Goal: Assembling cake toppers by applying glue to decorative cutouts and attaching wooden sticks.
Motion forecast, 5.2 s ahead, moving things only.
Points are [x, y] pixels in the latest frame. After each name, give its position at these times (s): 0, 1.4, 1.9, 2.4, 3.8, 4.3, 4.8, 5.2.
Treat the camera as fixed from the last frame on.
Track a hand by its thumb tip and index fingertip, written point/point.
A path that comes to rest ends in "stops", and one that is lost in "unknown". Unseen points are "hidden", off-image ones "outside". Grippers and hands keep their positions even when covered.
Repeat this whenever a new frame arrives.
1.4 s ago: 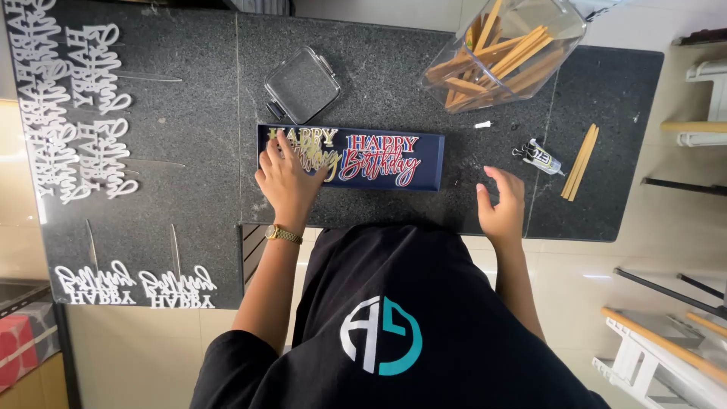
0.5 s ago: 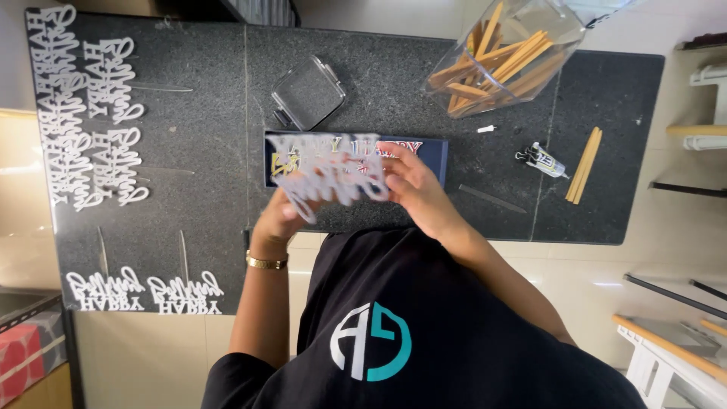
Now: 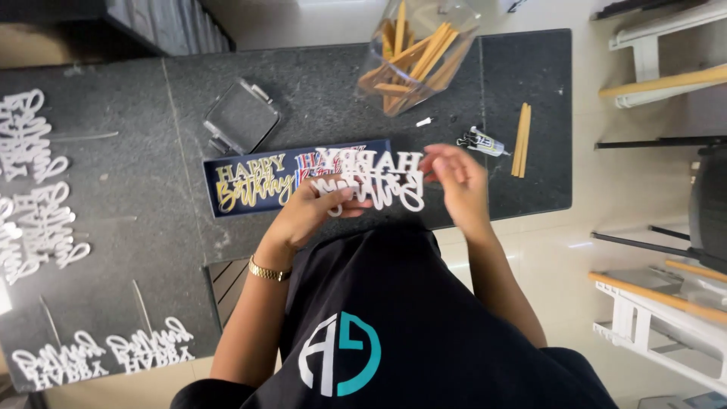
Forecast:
gold Happy Birthday cutout with white back: [366, 178] [474, 198] [475, 198] [475, 198] [469, 196] [467, 193] [456, 183] [276, 119]
silver glue tube with binder clip: [484, 142] [579, 289] [572, 288] [570, 286] [564, 286] [565, 286] [594, 258] [518, 106]
left hand: [351, 190]/[363, 184] [428, 239]/[449, 254] [428, 238]/[460, 243] [427, 238]/[464, 239] [422, 235]/[460, 237] [420, 233]/[461, 231] [419, 214]/[412, 251] [266, 155]/[270, 170]
right hand: [435, 160]/[428, 148] [579, 305]/[608, 273] [573, 301]/[594, 272] [570, 301]/[592, 267] [568, 302]/[587, 269] [565, 304]/[585, 268] [600, 271]/[594, 233] [511, 120]/[522, 127]

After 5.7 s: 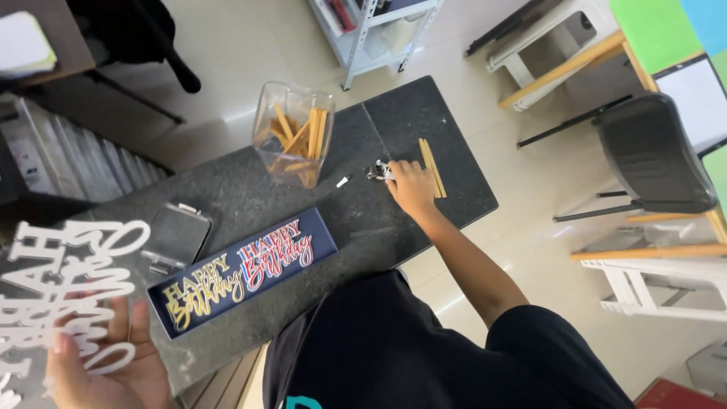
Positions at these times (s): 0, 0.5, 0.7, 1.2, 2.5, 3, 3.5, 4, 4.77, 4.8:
gold Happy Birthday cutout with white back: [62, 295] [134, 249] [166, 240] [188, 234] [271, 350] [329, 353] [324, 382] [279, 384] [255, 397] [255, 397]
clear acrylic stick: [373, 231] [368, 230] [374, 237] [382, 239] [417, 271] [434, 333] outside outside outside outside
left hand: [61, 338]/[75, 303] [129, 287]/[138, 260] [161, 273]/[170, 260] [190, 264]/[195, 254] [269, 385]/[266, 357] [326, 391]/[322, 360] outside/[323, 386] outside outside outside
right hand: [387, 177]/[391, 164] [369, 237]/[374, 218] [376, 237]/[379, 235] [378, 239]/[380, 236] [400, 264]/[391, 261] [430, 302]/[426, 301] [373, 395]/[359, 381] [327, 400]/[313, 384] outside/[281, 405] outside/[279, 406]

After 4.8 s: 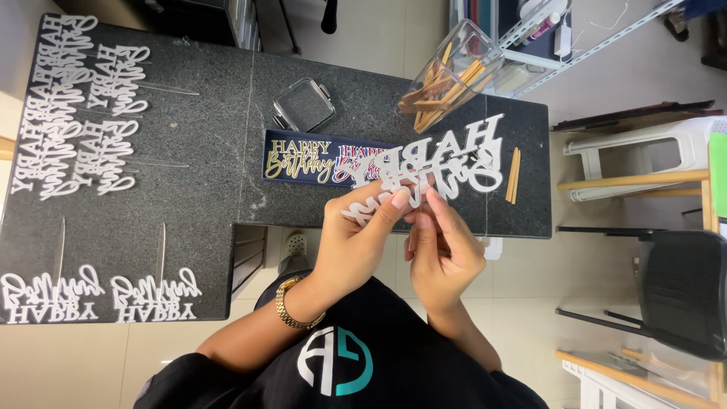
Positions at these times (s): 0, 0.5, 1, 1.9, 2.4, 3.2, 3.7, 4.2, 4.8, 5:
gold Happy Birthday cutout with white back: [428, 165] [425, 164] [423, 164] [414, 156] [410, 161] [416, 167] [404, 147] [400, 119] [357, 152] [352, 154]
left hand: [408, 197]/[421, 201] [403, 193]/[416, 208] [403, 191]/[417, 201] [406, 182]/[417, 169] [401, 191]/[406, 184] [411, 227]/[392, 188] [385, 212]/[367, 132] [353, 151]/[346, 112] [358, 149]/[364, 115] [352, 156]/[360, 137]
right hand: [424, 213]/[429, 189] [422, 211]/[426, 189] [420, 208]/[425, 185] [419, 197]/[424, 174] [415, 191]/[419, 168] [414, 190]/[426, 177] [403, 167]/[407, 164] [390, 143]/[399, 133] [367, 187]/[369, 180] [369, 194]/[367, 182]

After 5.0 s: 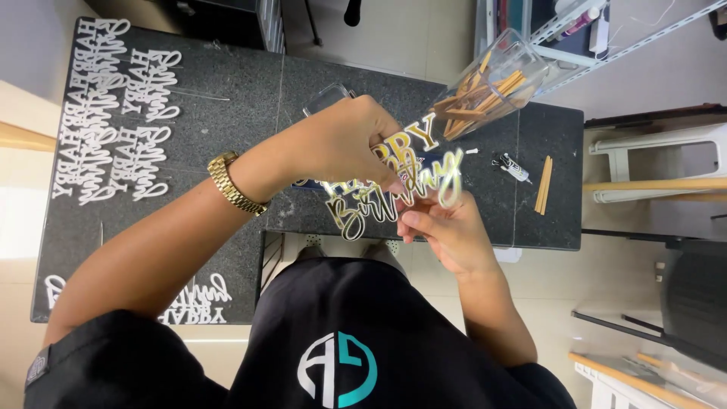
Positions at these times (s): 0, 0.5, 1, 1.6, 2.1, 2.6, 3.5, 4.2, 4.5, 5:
gold Happy Birthday cutout with white back: [392, 178] [387, 174] [394, 176] [411, 163] [453, 156] [492, 145] [470, 136] [481, 180] [482, 188] [495, 195]
clear acrylic stick: hidden hidden hidden hidden hidden [448, 210] [430, 189] [449, 200] [457, 196] [469, 189]
left hand: [395, 185]/[403, 163] [391, 172]/[395, 155] [401, 172]/[412, 143] [420, 170]/[436, 131] [475, 125]/[473, 61] [457, 193]/[459, 177] [448, 186]/[451, 175] [440, 213]/[448, 203] [446, 218]/[454, 207] [452, 221]/[461, 209]
right hand: [405, 216]/[404, 204] [407, 216]/[402, 206] [447, 197]/[436, 152] [417, 190]/[438, 146] [447, 172]/[489, 142] [478, 163]/[513, 147] [552, 178]/[555, 130] [472, 203]/[469, 191] [473, 211]/[469, 195] [483, 218]/[480, 199]

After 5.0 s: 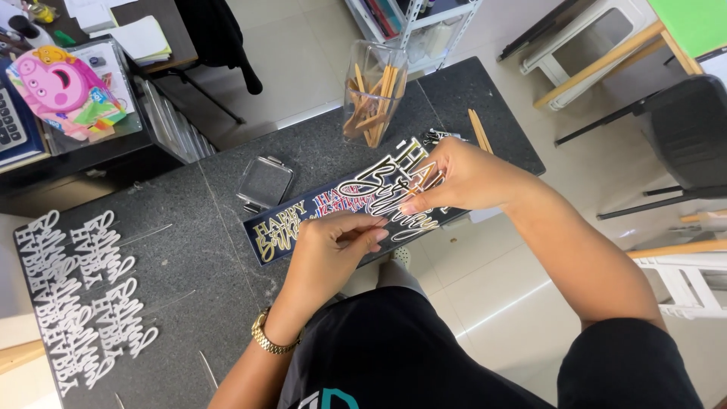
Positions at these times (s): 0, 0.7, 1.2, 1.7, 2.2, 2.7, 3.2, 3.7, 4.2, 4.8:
gold Happy Birthday cutout with white back: [402, 191] [411, 143] [407, 129] [379, 82] [408, 74] [401, 88] [405, 87] [403, 94] [394, 112] [372, 156]
clear acrylic stick: [382, 197] [392, 180] [403, 167] [413, 154] [422, 143] [414, 147] [421, 143] [419, 149] [413, 169] hidden
left hand: [379, 233]/[383, 218] [395, 191]/[388, 169] [413, 158]/[403, 148] [406, 111]/[389, 103] [353, 75]/[312, 25] [408, 91]/[405, 56] [407, 87]/[408, 69] [397, 96]/[405, 80] [386, 118]/[396, 98] [354, 176]/[363, 135]
right hand: [404, 215]/[394, 200] [419, 165]/[406, 154] [428, 142]/[416, 134] [439, 115]/[428, 111] [415, 131]/[404, 124] [416, 144]/[403, 135] [423, 143]/[410, 134] [422, 149]/[409, 141] [414, 172]/[401, 163] [383, 224]/[371, 208]

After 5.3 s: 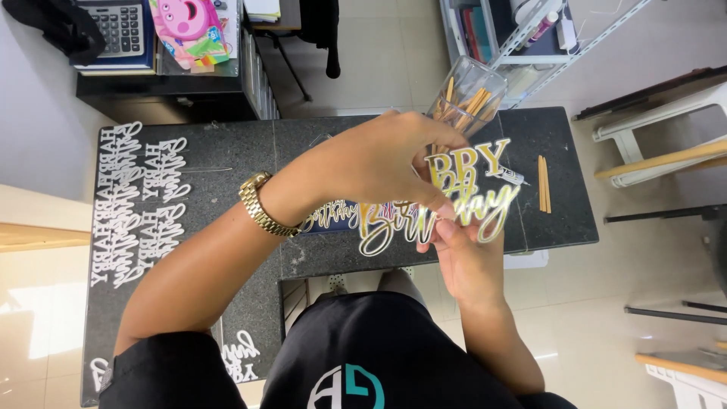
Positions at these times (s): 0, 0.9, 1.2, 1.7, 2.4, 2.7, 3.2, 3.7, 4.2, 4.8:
gold Happy Birthday cutout with white back: [437, 195] [445, 202] [443, 201] [433, 200] [439, 206] [441, 206] [437, 211] [439, 216] [478, 209] [536, 149]
left hand: [445, 212]/[465, 155] [442, 211]/[478, 146] [444, 213]/[475, 143] [432, 215]/[462, 150] [475, 197]/[473, 127] [439, 203]/[468, 139] [427, 216]/[476, 149] [425, 213]/[479, 164] [485, 213]/[546, 125] [525, 167]/[515, 110]
right hand: [440, 223]/[444, 202] [442, 226]/[454, 206] [443, 228]/[446, 218] [440, 229]/[455, 196] [438, 224]/[463, 197] [436, 223]/[456, 198] [438, 228]/[469, 203] [435, 232]/[469, 211] [469, 229]/[505, 211] [520, 176]/[547, 152]

